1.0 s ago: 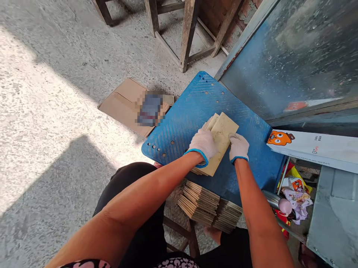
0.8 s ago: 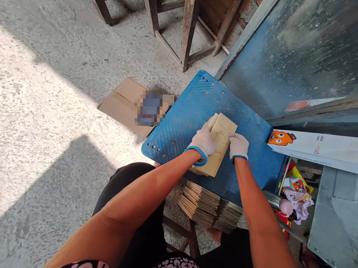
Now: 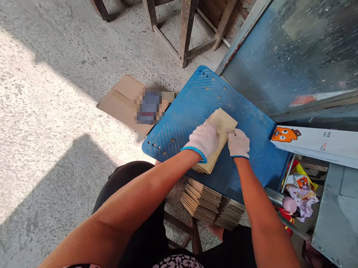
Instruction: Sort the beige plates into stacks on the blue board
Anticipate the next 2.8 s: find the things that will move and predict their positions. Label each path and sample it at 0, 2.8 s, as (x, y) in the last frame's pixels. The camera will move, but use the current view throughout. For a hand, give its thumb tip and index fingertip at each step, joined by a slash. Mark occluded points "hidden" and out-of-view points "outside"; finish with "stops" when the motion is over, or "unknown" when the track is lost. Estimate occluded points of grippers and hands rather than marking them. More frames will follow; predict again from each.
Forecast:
left hand: (214, 135)/(208, 130) (206, 140)/(205, 132)
right hand: (230, 130)/(228, 137) (238, 135)/(234, 136)

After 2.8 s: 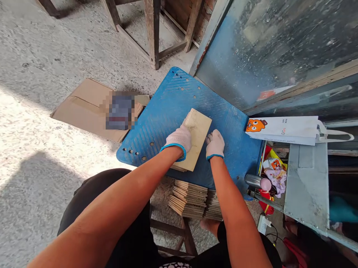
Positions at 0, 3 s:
beige rectangular plate: (194, 138) (194, 172)
left hand: (185, 139)/(183, 132) (188, 188)/(180, 173)
right hand: (215, 130)/(212, 132) (208, 218)/(201, 217)

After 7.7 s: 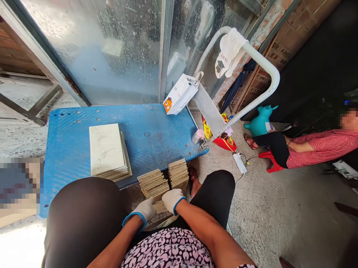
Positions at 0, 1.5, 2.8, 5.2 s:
beige rectangular plate: (160, 206) (159, 177) (148, 153) (145, 147)
left hand: (152, 211)/(155, 203) (152, 173)/(154, 176) (141, 157)/(139, 156) (151, 215)/(156, 211)

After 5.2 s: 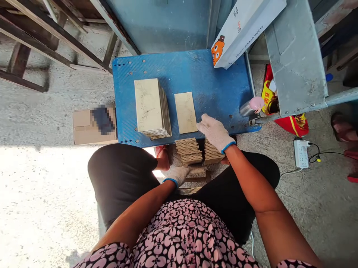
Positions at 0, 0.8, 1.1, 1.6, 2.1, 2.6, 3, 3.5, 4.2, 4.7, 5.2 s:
beige rectangular plate: (195, 173) (177, 140) (185, 127) (194, 111) (185, 111) (182, 109) (178, 106) (173, 109) stops
left hand: (184, 174)/(189, 171) (167, 138)/(162, 139) unknown
right hand: (197, 126)/(201, 128) (190, 128)/(187, 134) unknown

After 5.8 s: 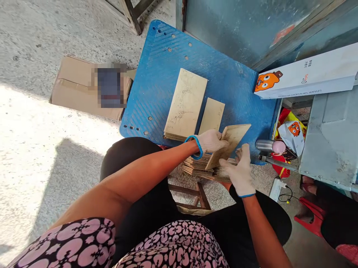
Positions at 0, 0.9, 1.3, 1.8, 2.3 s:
beige rectangular plate: (228, 146) (213, 122) (207, 113) stops

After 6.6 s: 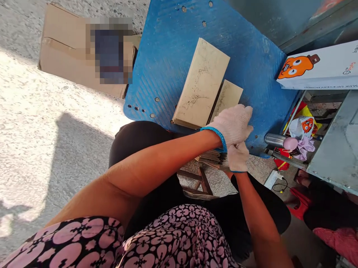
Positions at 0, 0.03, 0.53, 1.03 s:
left hand: (249, 127)/(246, 119) (250, 128)/(247, 120) (246, 136)/(243, 127) (244, 139)/(241, 130)
right hand: (224, 145)/(223, 151) (224, 145)/(223, 151) (206, 169)/(207, 162) (205, 171)/(206, 163)

